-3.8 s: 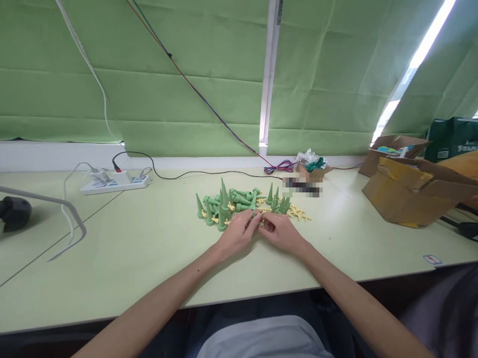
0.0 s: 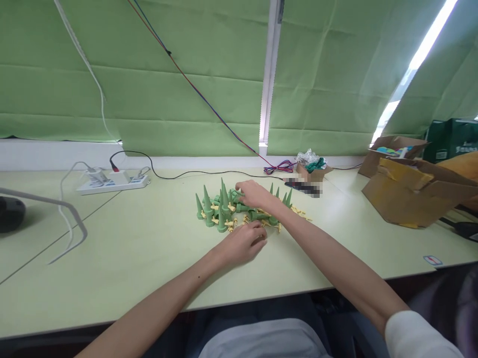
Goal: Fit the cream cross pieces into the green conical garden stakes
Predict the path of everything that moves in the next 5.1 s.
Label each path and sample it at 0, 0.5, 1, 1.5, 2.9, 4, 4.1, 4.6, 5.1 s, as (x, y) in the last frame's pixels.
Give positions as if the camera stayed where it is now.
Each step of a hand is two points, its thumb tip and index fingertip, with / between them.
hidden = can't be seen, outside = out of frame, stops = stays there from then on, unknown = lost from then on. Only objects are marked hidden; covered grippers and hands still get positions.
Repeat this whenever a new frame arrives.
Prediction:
green conical garden stake: hidden (237, 199) (248, 203) (262, 216) (253, 214) (254, 212) (254, 212) (258, 215) (256, 216)
left hand: (265, 240)/(266, 243) (265, 238)/(268, 240) (265, 236)/(268, 241) (254, 210)/(260, 213) (257, 218)/(257, 210) (261, 219)/(256, 223) (261, 220)/(256, 225) (262, 221)/(255, 230) (261, 223)/(254, 230)
right hand: (241, 198)/(238, 194) (239, 203)/(238, 198) (247, 201)/(244, 192) (269, 223)/(263, 213) (266, 224)/(261, 221) (266, 225)/(263, 225) stops

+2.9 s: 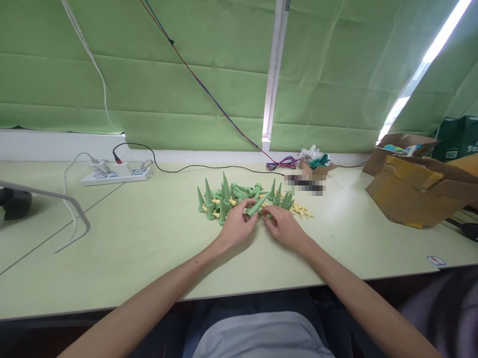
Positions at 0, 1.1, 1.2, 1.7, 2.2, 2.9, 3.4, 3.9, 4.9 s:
left hand: (258, 212)/(258, 204) (262, 213)/(257, 217) (262, 214)/(257, 219) (263, 215)/(256, 224) (262, 218)/(255, 224) (262, 217)/(255, 222) (261, 218)/(258, 221) (260, 220)/(258, 221) (260, 223)/(259, 214)

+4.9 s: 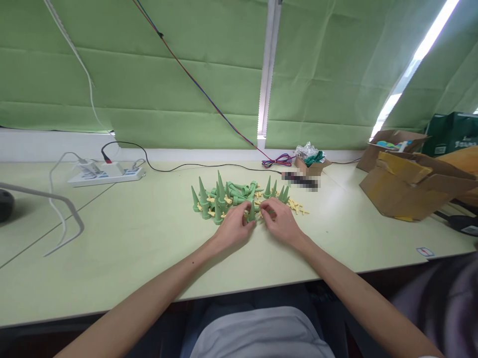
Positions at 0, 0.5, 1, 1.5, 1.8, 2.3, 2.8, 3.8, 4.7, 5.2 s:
left hand: (255, 221)/(254, 213) (258, 218)/(255, 218) (257, 215)/(253, 219) (257, 214)/(250, 210) (256, 214)/(248, 207) (256, 213)/(254, 204) (254, 211)/(256, 213) (255, 210)/(256, 211) (254, 215)/(254, 208) (254, 207)/(251, 216)

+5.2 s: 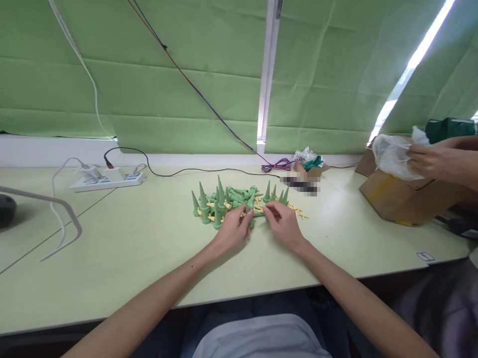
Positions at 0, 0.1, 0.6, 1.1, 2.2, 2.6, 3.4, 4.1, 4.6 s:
left hand: (254, 212)/(250, 221) (254, 209)/(252, 218) (255, 210)/(253, 217) (257, 212)/(255, 217) (251, 208)/(250, 218) (257, 212)/(254, 230) (256, 220)/(250, 224) (252, 204)/(255, 228) (258, 212)/(256, 223)

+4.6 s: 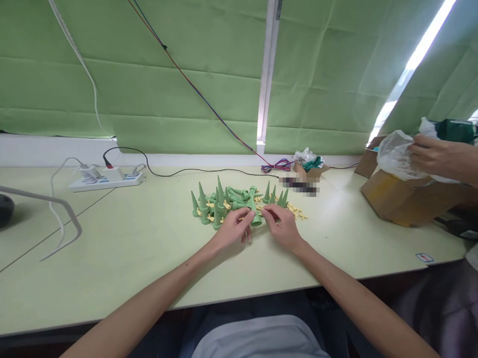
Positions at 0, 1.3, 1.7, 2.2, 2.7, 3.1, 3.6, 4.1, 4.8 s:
left hand: (257, 212)/(255, 223) (255, 217)/(255, 214) (253, 209)/(252, 228) (256, 209)/(257, 228) (257, 212)/(256, 225) (260, 221)/(253, 220) (256, 220)/(255, 218) (255, 220)/(254, 214) (254, 205)/(256, 225)

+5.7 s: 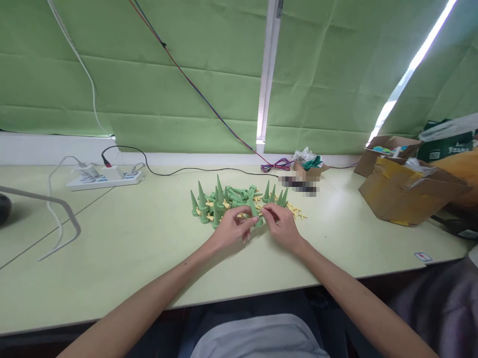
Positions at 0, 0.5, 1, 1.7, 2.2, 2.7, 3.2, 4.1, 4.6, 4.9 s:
left hand: (259, 218)/(254, 224) (257, 219)/(254, 223) (254, 209)/(253, 217) (260, 216)/(254, 225) (258, 220)/(255, 213) (255, 207)/(255, 225) (257, 210)/(259, 224) (258, 217)/(255, 211) (256, 208)/(257, 228) (257, 210)/(258, 226)

